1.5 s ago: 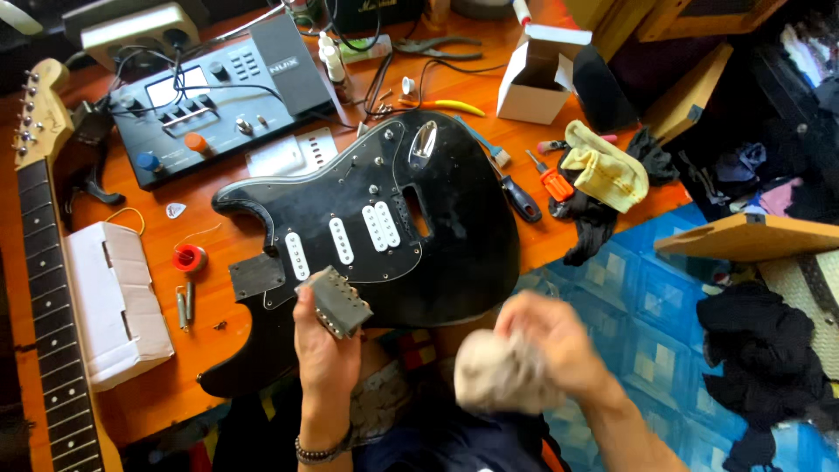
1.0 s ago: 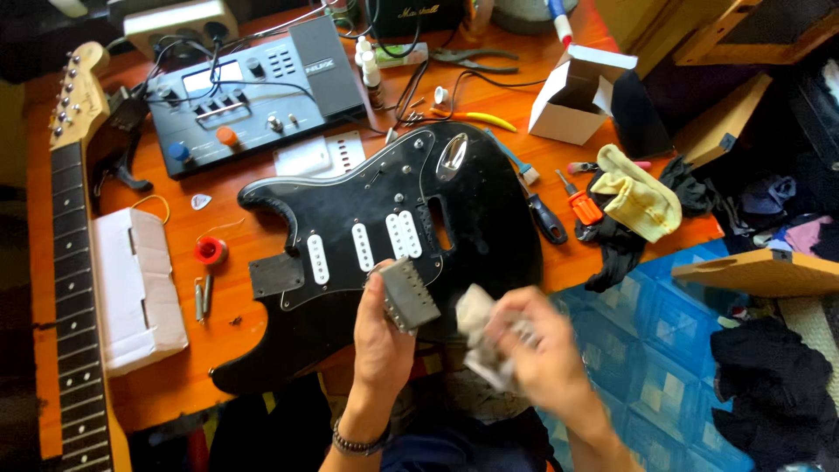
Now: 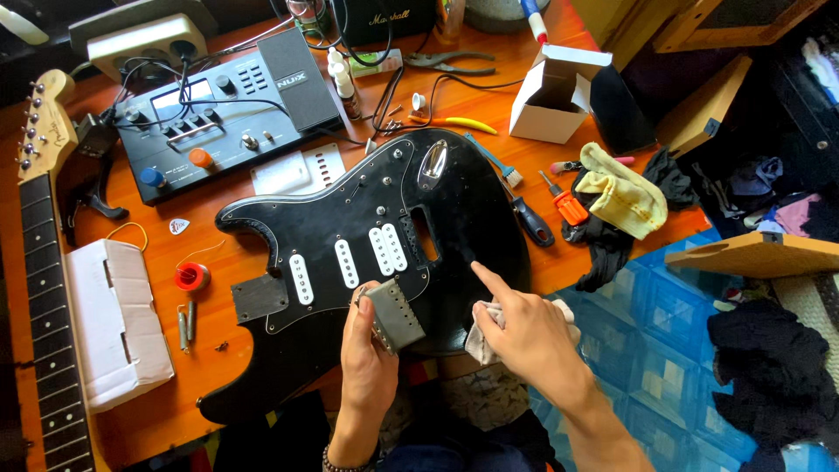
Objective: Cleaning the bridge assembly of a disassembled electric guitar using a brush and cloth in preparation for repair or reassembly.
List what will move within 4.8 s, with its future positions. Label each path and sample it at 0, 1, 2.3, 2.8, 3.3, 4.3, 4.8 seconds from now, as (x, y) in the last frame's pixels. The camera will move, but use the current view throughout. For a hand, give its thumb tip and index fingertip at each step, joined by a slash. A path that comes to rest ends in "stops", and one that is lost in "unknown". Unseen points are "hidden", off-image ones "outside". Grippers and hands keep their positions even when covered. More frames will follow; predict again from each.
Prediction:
metal guitar tremolo bridge: (393, 315) (392, 303) (417, 332) (414, 329) (416, 325) (447, 311) (418, 342)
off-white cleaning cloth: (496, 332) (444, 331) (463, 317) (437, 348) (464, 349) (467, 366) (458, 337)
left hand: (364, 298)/(384, 292) (350, 299)/(387, 284) (376, 296)/(414, 300) (367, 296)/(410, 296) (372, 297)/(411, 298) (463, 351)/(425, 275) (413, 355)/(430, 298)
right hand: (479, 307)/(473, 262) (422, 367)/(399, 354) (463, 318)/(430, 308) (451, 344)/(440, 330) (485, 336)/(473, 312) (469, 304)/(473, 288) (466, 316)/(459, 310)

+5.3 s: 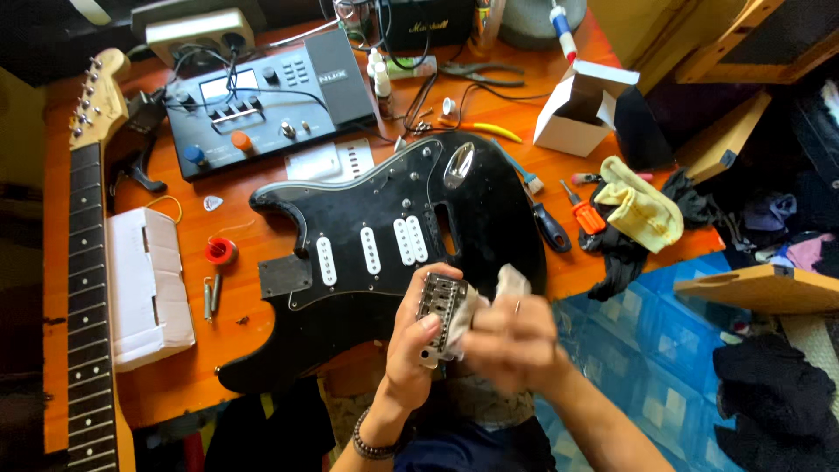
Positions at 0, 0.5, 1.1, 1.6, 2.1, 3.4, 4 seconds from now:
metal guitar tremolo bridge: (440, 315) (449, 311) (447, 314) (451, 313) (451, 314) (457, 301) (435, 296)
off-white cleaning cloth: (482, 308) (480, 308) (487, 301) (482, 310) (490, 310) (500, 330) (486, 333)
left hand: (437, 320)/(460, 280) (444, 318)/(470, 282) (443, 317)/(472, 285) (444, 318)/(472, 286) (444, 313)/(472, 284) (401, 306)/(475, 267) (400, 298)/(444, 260)
right hand: (473, 342)/(459, 336) (481, 358)/(463, 348) (483, 338)/(464, 333) (479, 347)/(462, 344) (496, 310)/(489, 300) (525, 339)/(513, 333) (489, 338)/(475, 336)

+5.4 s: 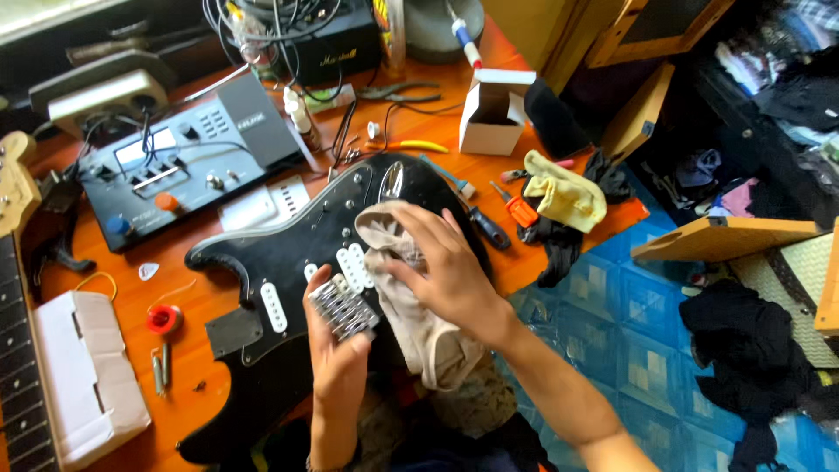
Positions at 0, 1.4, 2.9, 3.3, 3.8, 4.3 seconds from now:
metal guitar tremolo bridge: (343, 308) (361, 323) (354, 307) (372, 328) (382, 325) (374, 308)
off-white cleaning cloth: (419, 302) (515, 217) stops
Kit trigger spray bottle: (391, 31) (391, 31) hidden (446, 273) (438, 350) (425, 356)
left hand: (363, 338)/(330, 266) (399, 333)/(358, 277) (362, 320)/(352, 259) (378, 342)/(367, 277) (391, 334)/(371, 275) (384, 330)/(362, 264)
right hand: (382, 269)/(389, 213) (481, 181)/(479, 161) unknown

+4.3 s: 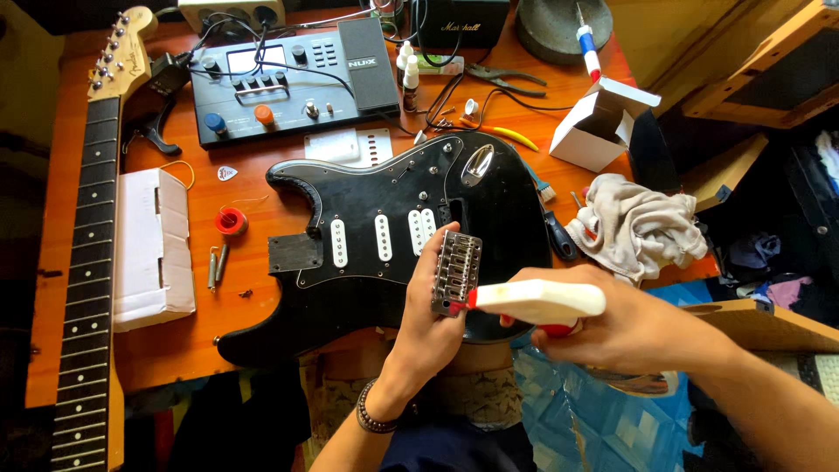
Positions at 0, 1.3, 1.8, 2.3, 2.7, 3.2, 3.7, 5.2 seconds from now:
metal guitar tremolo bridge: (456, 273) (467, 274) (466, 280) (474, 290) (477, 292) (470, 288) (402, 297) (387, 295)
Kit trigger spray bottle: (577, 321) (574, 322) (585, 319) (599, 320) (581, 321) (600, 318) (661, 185) hidden
left hand: (459, 297)/(457, 227) (476, 293)/(472, 227) (482, 291)/(475, 232) (492, 297)/(487, 241) (484, 308)/(488, 244) (476, 299)/(474, 237) (410, 316)/(414, 252) (403, 308)/(381, 239)
right hand: (525, 339)/(494, 320) (534, 337)/(498, 320) (538, 331)/(507, 311) (546, 333)/(516, 300) (532, 337)/(511, 319) (544, 327)/(511, 292) (620, 119)/(626, 35) unknown

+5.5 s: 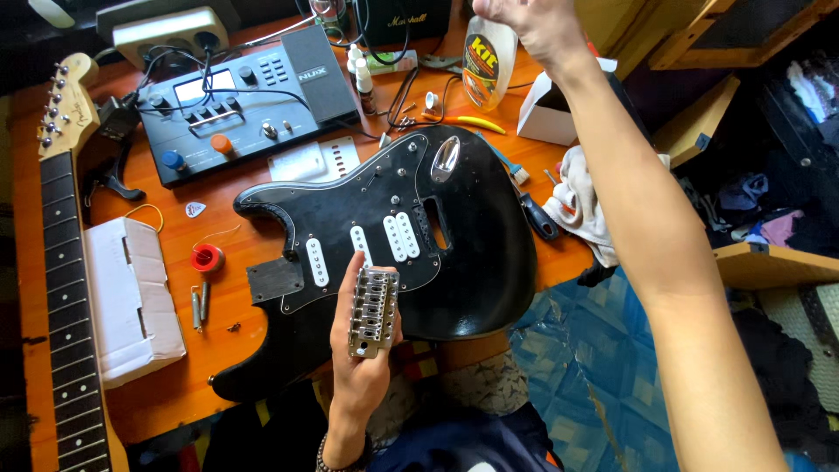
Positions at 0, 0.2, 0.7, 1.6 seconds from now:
Kit trigger spray bottle: (488, 52) (481, 56) (395, 107) (399, 107)
right hand: (474, 6)/outside (465, 24)/outside (414, 105)/(417, 58) (474, 132)/(475, 113)

